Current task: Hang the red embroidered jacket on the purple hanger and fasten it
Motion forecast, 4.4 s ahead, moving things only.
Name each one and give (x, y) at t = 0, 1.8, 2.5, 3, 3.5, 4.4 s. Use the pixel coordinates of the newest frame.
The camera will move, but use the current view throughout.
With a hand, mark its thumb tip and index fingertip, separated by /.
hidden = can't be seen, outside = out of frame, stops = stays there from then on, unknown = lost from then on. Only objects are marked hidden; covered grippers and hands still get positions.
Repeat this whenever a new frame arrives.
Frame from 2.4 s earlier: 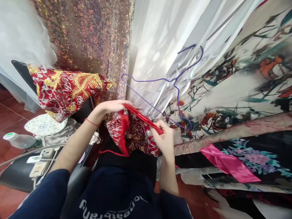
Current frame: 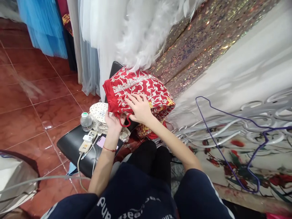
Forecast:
red embroidered garment with ties: (139, 96) (199, 139) (253, 169) (218, 159) (217, 167) (224, 162)
left hand: (108, 106)/(118, 100) (186, 109)/(184, 107) (228, 101)/(221, 101) (207, 116)/(201, 111) (211, 136)/(205, 133) (216, 143)/(207, 140)
right hand: (129, 113)/(126, 100) (223, 174)/(224, 163) unknown

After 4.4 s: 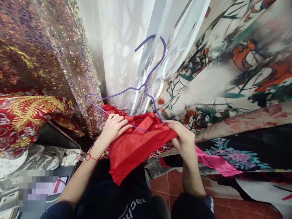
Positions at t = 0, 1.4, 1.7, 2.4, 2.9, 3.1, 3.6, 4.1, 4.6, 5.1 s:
red embroidered garment with ties: (136, 143) (117, 133) (117, 133) (123, 131) (124, 132) (123, 133) (118, 132) (118, 133) (124, 135) (124, 138)
left hand: (131, 125)/(127, 125) (56, 80)/(53, 84) (51, 76)/(49, 80) (66, 93)/(72, 86) (80, 87)/(86, 90) (94, 96)/(94, 83) (74, 91)/(81, 92) (85, 99)/(89, 97) (95, 105)/(97, 102) (94, 107)/(97, 106)
right hand: (171, 131)/(165, 128) (156, 127)/(147, 121) (162, 130)/(152, 121) (164, 129)/(162, 122) (151, 127)/(146, 125) (143, 119)/(138, 118) (101, 100)/(113, 104) (97, 104)/(98, 99) (109, 110)/(99, 109) (92, 81)/(86, 82)

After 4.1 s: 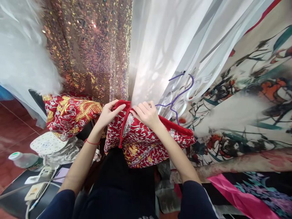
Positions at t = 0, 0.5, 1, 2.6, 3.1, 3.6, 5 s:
red embroidered garment with ties: (142, 137) (146, 142) (147, 143) (144, 130) (147, 132) (150, 136) (153, 134)
left hand: (125, 105)/(126, 105) (128, 111)/(129, 109) (128, 113)/(128, 112) unknown
right hand: (131, 111)/(132, 107) (138, 117)/(130, 115) (135, 95)/(130, 94) (183, 113)/(183, 113) (126, 132)/(126, 131) (125, 129)/(125, 131) (125, 139)/(125, 140)

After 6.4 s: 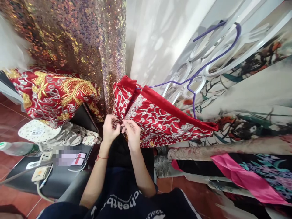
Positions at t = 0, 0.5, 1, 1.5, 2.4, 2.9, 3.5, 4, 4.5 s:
red embroidered garment with ties: (155, 119) (155, 121) (154, 120) (155, 122) (150, 117) (155, 111) (156, 119) stops
left hand: (118, 120)/(117, 119) (125, 122)/(125, 125) (125, 122)/(126, 124) (125, 123)/(124, 127) (125, 73)/(124, 76) (112, 69)/(115, 78) (141, 85)/(134, 86) (125, 109)/(116, 96) (128, 127)/(127, 128)
right hand: (124, 121)/(123, 121) (129, 109)/(127, 109) (130, 108)/(128, 110) (133, 103)/(131, 104) (203, 127)/(198, 125) (231, 106)/(226, 104) (215, 114)/(220, 109) (205, 117)/(219, 109) (132, 125)/(136, 115)

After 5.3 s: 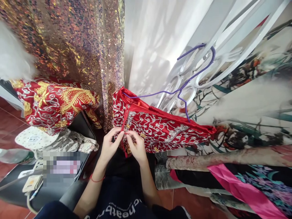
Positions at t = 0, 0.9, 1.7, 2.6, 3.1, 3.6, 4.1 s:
left hand: (123, 133)/(125, 130) (123, 137)/(124, 136) (124, 132)/(124, 132) (125, 133)/(120, 135) (124, 137)/(121, 136) (126, 138)/(124, 136) (121, 133)/(120, 127)
right hand: (128, 135)/(125, 135) (125, 138)/(126, 135) (127, 135)/(125, 140) (126, 135)/(125, 134) (122, 131)/(121, 126) (131, 136)/(128, 127) (129, 133)/(129, 126)

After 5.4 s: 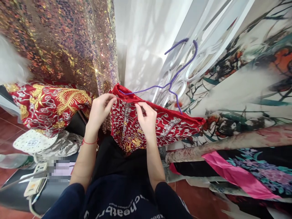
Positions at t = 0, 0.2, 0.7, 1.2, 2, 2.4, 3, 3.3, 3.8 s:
left hand: (116, 100)/(117, 100) (115, 92)/(116, 93) (106, 101)/(113, 104) (116, 98)/(116, 102) (129, 111)/(127, 110) (115, 94)/(113, 95) (108, 89)/(109, 90) (123, 103)/(120, 93) (128, 101)/(129, 95)
right hand: (137, 105)/(133, 107) (143, 102)/(138, 104) (146, 103)/(143, 109) (133, 110)/(126, 108) (129, 106)/(125, 105) (143, 101)/(139, 101) (150, 103)/(147, 105) (147, 102)/(146, 99) (135, 102)/(134, 99)

